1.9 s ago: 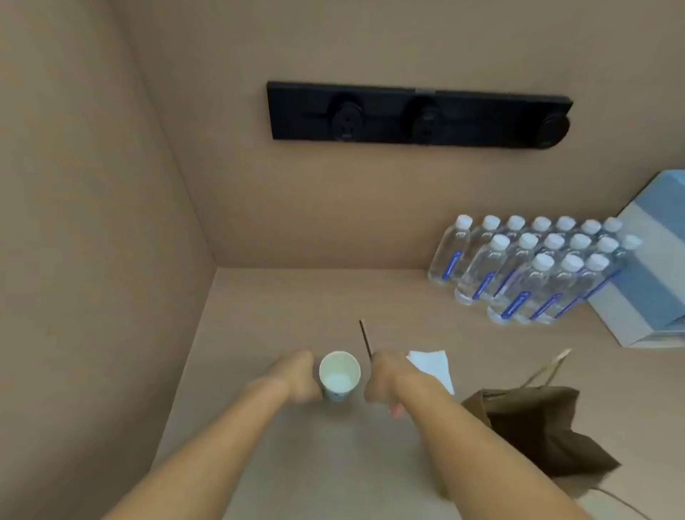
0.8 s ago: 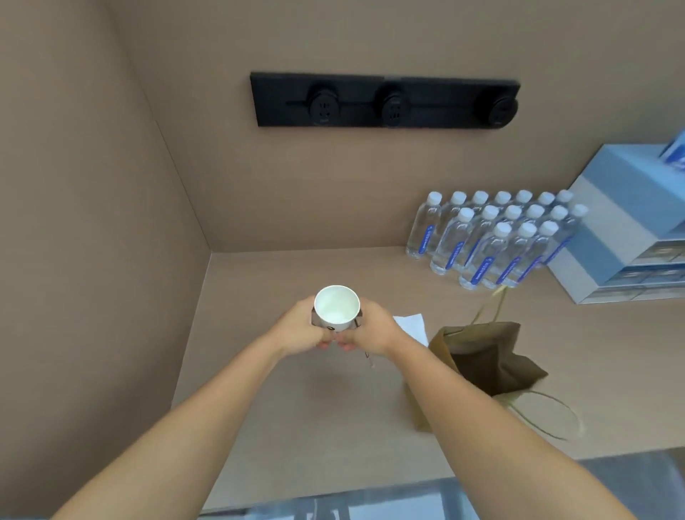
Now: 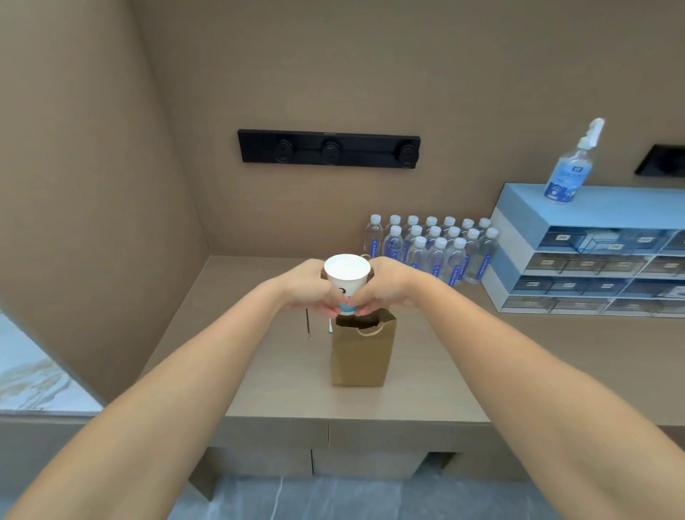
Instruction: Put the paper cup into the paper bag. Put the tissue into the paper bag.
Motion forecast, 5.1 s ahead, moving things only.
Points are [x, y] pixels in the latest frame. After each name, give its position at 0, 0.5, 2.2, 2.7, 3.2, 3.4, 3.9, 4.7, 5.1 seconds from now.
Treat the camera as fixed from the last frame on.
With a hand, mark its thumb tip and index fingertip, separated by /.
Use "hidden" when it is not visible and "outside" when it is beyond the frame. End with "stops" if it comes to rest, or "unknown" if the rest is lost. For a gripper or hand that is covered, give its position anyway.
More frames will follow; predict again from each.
white paper cup: [347, 279] [360, 288] hidden hidden hidden [360, 346] stops
left hand: [346, 305]/[352, 284] [358, 312]/[361, 300] [360, 311]/[369, 314] unknown
right hand: [349, 309]/[343, 285] [362, 314]/[357, 296] unknown

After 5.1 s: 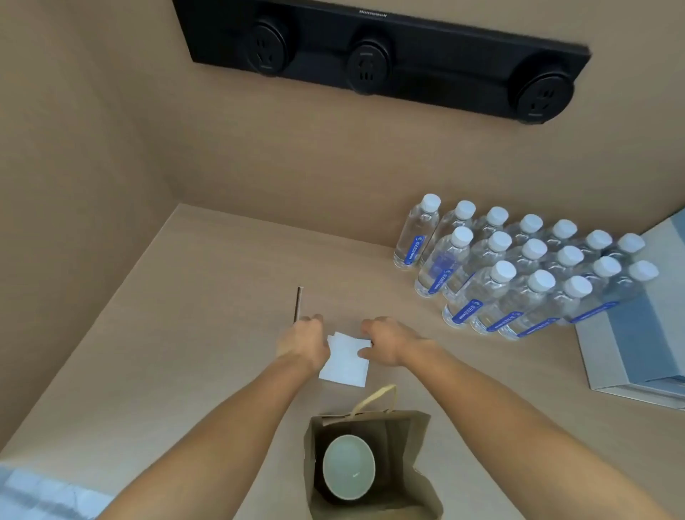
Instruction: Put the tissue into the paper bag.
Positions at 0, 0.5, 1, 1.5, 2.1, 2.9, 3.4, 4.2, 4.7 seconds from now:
white folded tissue: [346, 359] [341, 358] [369, 343] [392, 486] [361, 503] hidden hidden hidden [376, 423]
left hand: [316, 336]/[316, 332] [289, 387]/[254, 364] [281, 414]/[253, 378] [288, 413]/[254, 379] stops
right hand: [359, 352]/[367, 336] [347, 369]/[357, 333] [380, 353]/[376, 327] [409, 438]/[394, 418] [393, 457]/[395, 484] [367, 437]/[362, 429] [369, 430]/[361, 422] [370, 447]/[364, 434] [436, 327]/[432, 343]

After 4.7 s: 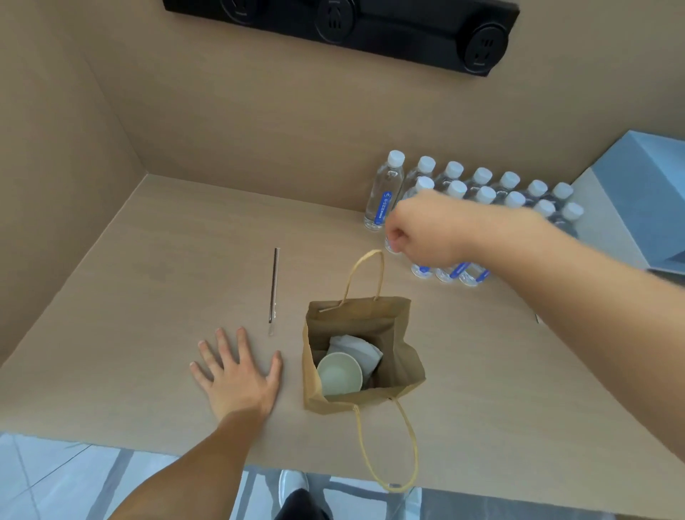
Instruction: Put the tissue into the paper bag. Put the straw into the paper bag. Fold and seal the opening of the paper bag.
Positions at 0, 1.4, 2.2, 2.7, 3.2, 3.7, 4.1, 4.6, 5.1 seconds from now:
dark straw in clear wrapper: [274, 287] [268, 290] [413, 198] [383, 338] [374, 351] [383, 351] [383, 351] hidden hidden
brown paper bag with handles: [359, 356] [359, 356] [359, 356] [359, 356] [359, 356] [359, 356] [359, 356] [357, 371] [357, 368]
left hand: [274, 352]/[239, 330] [274, 349]/[238, 331] [275, 350]/[238, 331] [275, 350]/[240, 332] [274, 349]/[239, 331] [274, 353]/[239, 333] [278, 373]/[275, 317] [330, 395]/[311, 365] [365, 391]/[332, 344]
right hand: [406, 234]/[403, 251] [288, 283]/[277, 280] [417, 208]/[412, 170] [390, 332]/[387, 334] [391, 335]/[390, 340] [438, 330]/[429, 319] [416, 384]/[403, 309] [388, 392]/[384, 311] [378, 380]/[387, 298]

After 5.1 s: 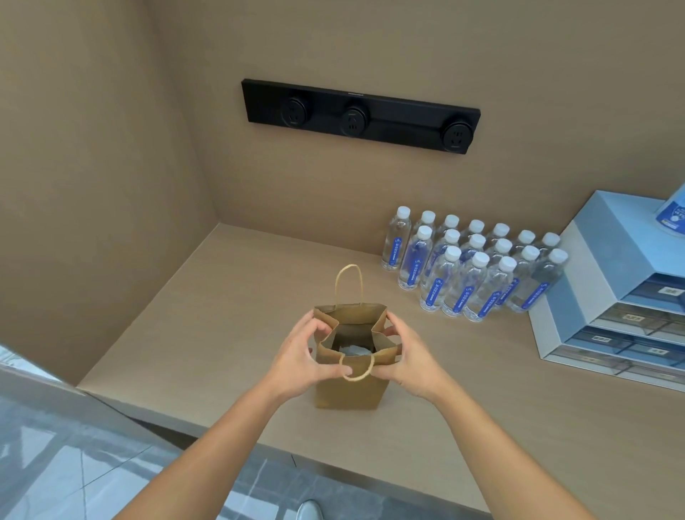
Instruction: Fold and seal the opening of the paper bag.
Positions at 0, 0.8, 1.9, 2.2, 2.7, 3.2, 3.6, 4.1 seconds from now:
brown paper bag with handles: [352, 358] [351, 371] [346, 377] [347, 372] [345, 374] [311, 367] [302, 358] [303, 358]
left hand: [355, 370]/[334, 337] [308, 348]/[331, 348] [349, 349]/[351, 344] [346, 349]/[343, 345] [324, 353]/[326, 350] [314, 340]/[318, 334] [294, 338]/[301, 331] [282, 329]/[293, 327]
right hand: [369, 370]/[380, 310] [395, 361]/[389, 356] [353, 347]/[350, 348] [361, 373]/[367, 347] [372, 358]/[372, 353] [323, 348]/[324, 334] [329, 338]/[322, 335] [343, 330]/[323, 333]

